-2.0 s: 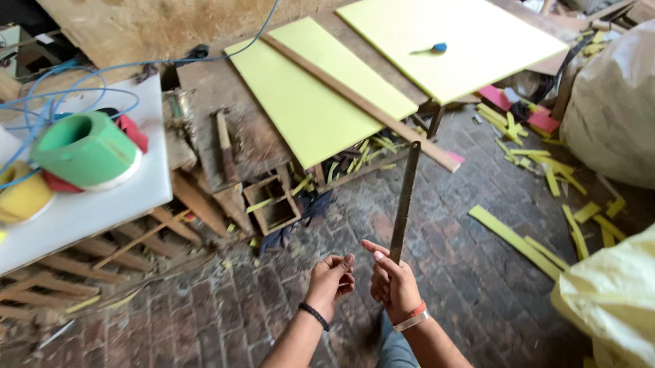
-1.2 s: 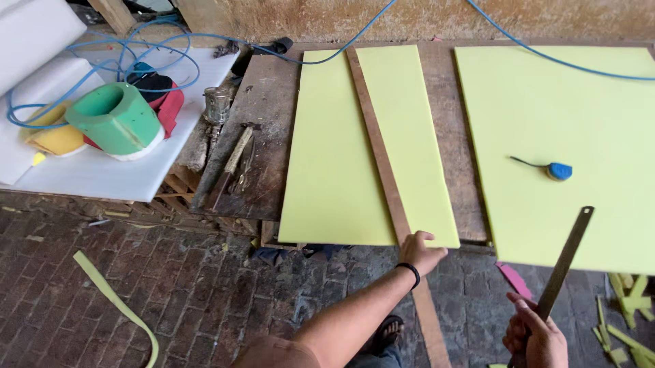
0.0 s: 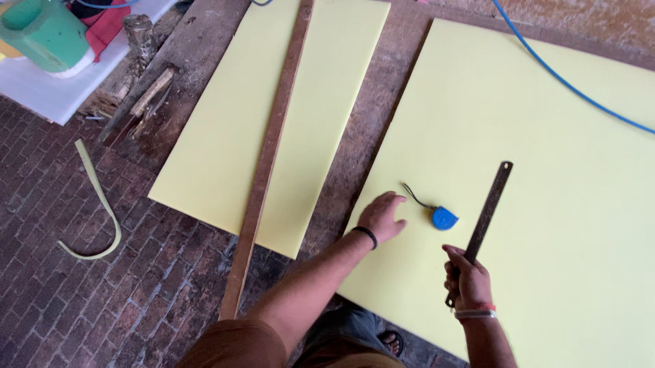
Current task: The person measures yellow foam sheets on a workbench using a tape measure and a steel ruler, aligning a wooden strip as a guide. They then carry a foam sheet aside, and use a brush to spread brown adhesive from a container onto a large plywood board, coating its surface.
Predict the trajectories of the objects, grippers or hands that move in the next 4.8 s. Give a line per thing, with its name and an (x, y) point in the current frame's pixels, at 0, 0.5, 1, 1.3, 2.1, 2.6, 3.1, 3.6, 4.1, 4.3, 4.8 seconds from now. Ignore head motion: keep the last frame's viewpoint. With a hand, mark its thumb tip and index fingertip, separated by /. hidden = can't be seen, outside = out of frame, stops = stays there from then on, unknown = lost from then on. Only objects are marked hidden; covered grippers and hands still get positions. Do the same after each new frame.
long steel ruler-like blade: (479, 233) (479, 215) (501, 223) (523, 228) outside (513, 230) (491, 226) (444, 284) (430, 295) (429, 306) (422, 297)
blue tape measure: (443, 218) (436, 215) (478, 246) (461, 245) (397, 216) (397, 214) (369, 205) (373, 211) (376, 217) (381, 212) (380, 210)
left hand: (405, 220)/(404, 200) (434, 237)/(440, 207) (489, 253)/(475, 233) (477, 255)/(446, 250) (400, 219)/(398, 218) (398, 217)/(398, 215) (376, 207)/(378, 205) (379, 214)/(380, 212) (383, 221)/(385, 221) (386, 218)/(387, 217) (387, 213)/(386, 211)
right hand: (453, 247)/(447, 243) (457, 232)/(451, 230) (483, 249)/(476, 250) (505, 252)/(502, 253) (647, 306)/outside (518, 261)/(521, 262) (494, 247)/(503, 250) (426, 296)/(436, 287) (426, 291)/(423, 292) (431, 299)/(440, 294) (423, 288)/(436, 273)

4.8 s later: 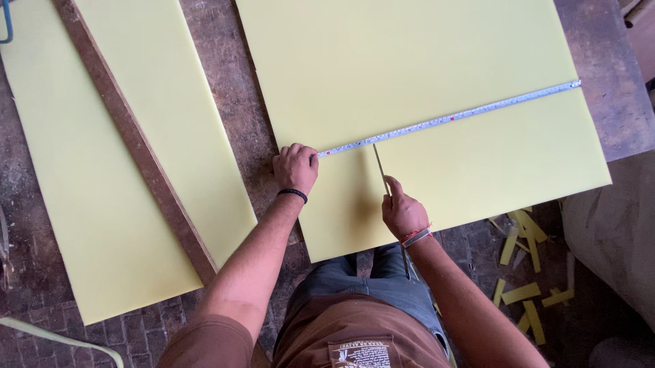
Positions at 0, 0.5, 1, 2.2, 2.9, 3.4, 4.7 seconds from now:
long steel ruler-like blade: (391, 204) (389, 204) (391, 214) (396, 163) (379, 122) (368, 98) (364, 104)
blue tape measure: (305, 159) (305, 161) (306, 163) (301, 40) (279, 32) (272, 33) (268, 34)
left hand: (315, 157)/(313, 156) (316, 159)/(314, 157) (316, 159)/(314, 159) (304, 58)/(306, 59) (286, 52)/(284, 51) stops
right hand: (387, 197)/(389, 176) (384, 195)/(383, 172) (386, 197)/(382, 176) (389, 141)/(390, 133) (374, 103)/(379, 88) (360, 82)/(357, 64) (357, 85)/(353, 72)

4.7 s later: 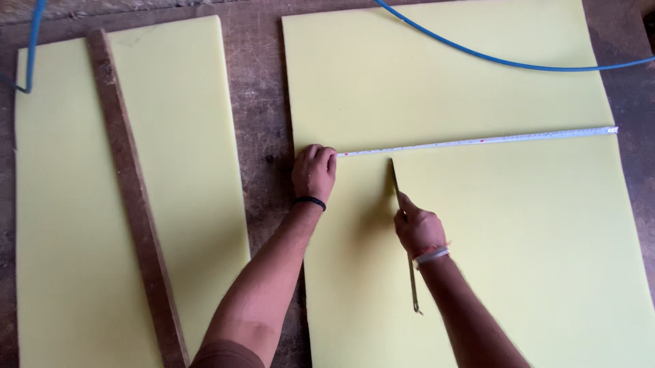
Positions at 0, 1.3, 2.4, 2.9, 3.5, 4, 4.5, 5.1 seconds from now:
long steel ruler-like blade: (404, 233) (241, 341) (203, 309) (166, 362) (181, 357) outside outside (223, 366)
blue tape measure: (322, 158) outside (75, 336) stops
left hand: (334, 154)/(331, 156) outside outside outside outside outside outside outside
right hand: (400, 212)/(398, 195) (228, 361)/(224, 343) (201, 330)/(204, 317) outside outside/(176, 365) outside outside outside/(200, 364)

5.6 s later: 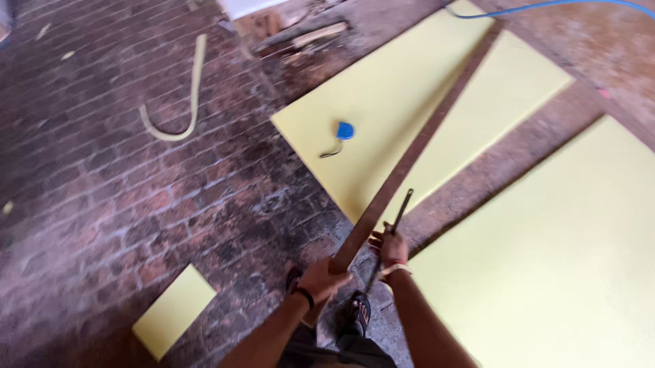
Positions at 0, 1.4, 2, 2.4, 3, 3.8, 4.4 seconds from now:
long steel ruler-like blade: (390, 240) outside outside outside outside (471, 351) (466, 344)
long wooden strip: (404, 166) (524, 303) (549, 318) (507, 334) (499, 337) (557, 298) (567, 290)
left hand: (350, 277)/(340, 272) (400, 342)/(397, 342) (472, 313)/(481, 290) (492, 309)/(513, 290) (489, 308)/(510, 290) (503, 308)/(523, 290) (526, 292)/(547, 259)
right hand: (388, 224)/(380, 219) outside outside outside outside (486, 336)/(486, 333) (466, 334)/(465, 332)

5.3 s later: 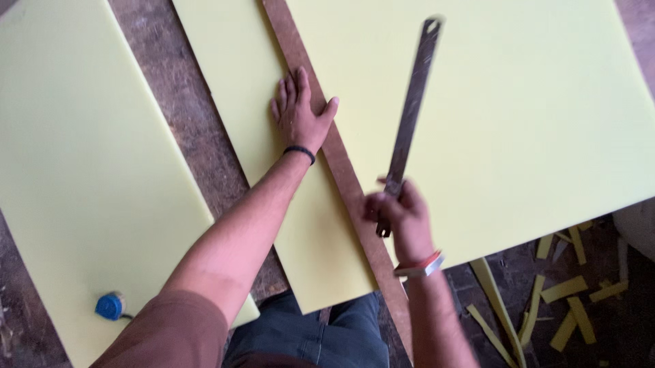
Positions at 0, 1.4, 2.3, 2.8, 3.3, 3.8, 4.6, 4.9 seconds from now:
long steel ruler-like blade: (407, 128) outside (354, 156) (404, 261) (419, 308) (429, 317) (310, 207) (321, 207)
long wooden strip: (335, 153) (283, 21) (312, 93) (353, 177) (358, 196) (353, 190) (324, 170) (310, 156)
left hand: (336, 102)/(299, 68) (305, 86)/(288, 37) (331, 160)/(318, 121) (362, 192)/(333, 131) (376, 245)/(352, 179) (363, 239)/(351, 211) (262, 328)/(259, 313) (283, 309)/(280, 297)
right hand: (383, 188)/(382, 173) outside (348, 146)/(337, 123) (411, 276)/(401, 254) (425, 325)/(419, 300) outside/(453, 345) (334, 235)/(341, 222) (334, 223)/(334, 224)

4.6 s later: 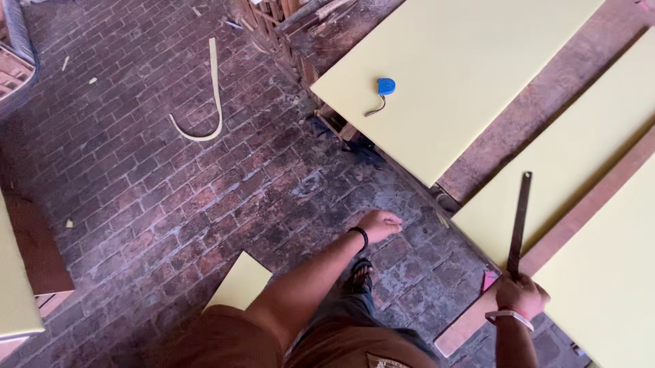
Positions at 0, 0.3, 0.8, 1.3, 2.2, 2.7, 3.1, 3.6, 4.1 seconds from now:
long steel ruler-like blade: (518, 235) (521, 243) (641, 338) (611, 241) (589, 13) outside (482, 61) (513, 120) (515, 78)
long wooden strip: (558, 237) (570, 223) outside outside hidden hidden hidden hidden hidden
narrow yellow foam strip: (568, 148) (568, 148) (613, 160) (566, 175) (471, 63) (430, 7) (409, 32) (397, 35) (394, 27)
medium yellow foam sheet: (455, 66) (455, 66) (455, 66) (455, 66) (455, 66) (455, 66) (455, 66) (455, 66) (464, 89)
left hand: (406, 227)/(405, 221) (427, 239)/(425, 233) (502, 233)/(492, 236) (459, 236)/(456, 221) (330, 126)/(330, 121) (327, 74)/(324, 72) (296, 82)/(294, 78) (326, 95)/(316, 80) (402, 112)/(403, 94)
right hand: (502, 261)/(512, 264) (510, 258)/(506, 258) outside (593, 276)/(590, 276) (523, 77)/(521, 75) (462, 28)/(463, 26) (466, 95)/(467, 97) (490, 142)/(494, 146) (510, 107)/(513, 108)

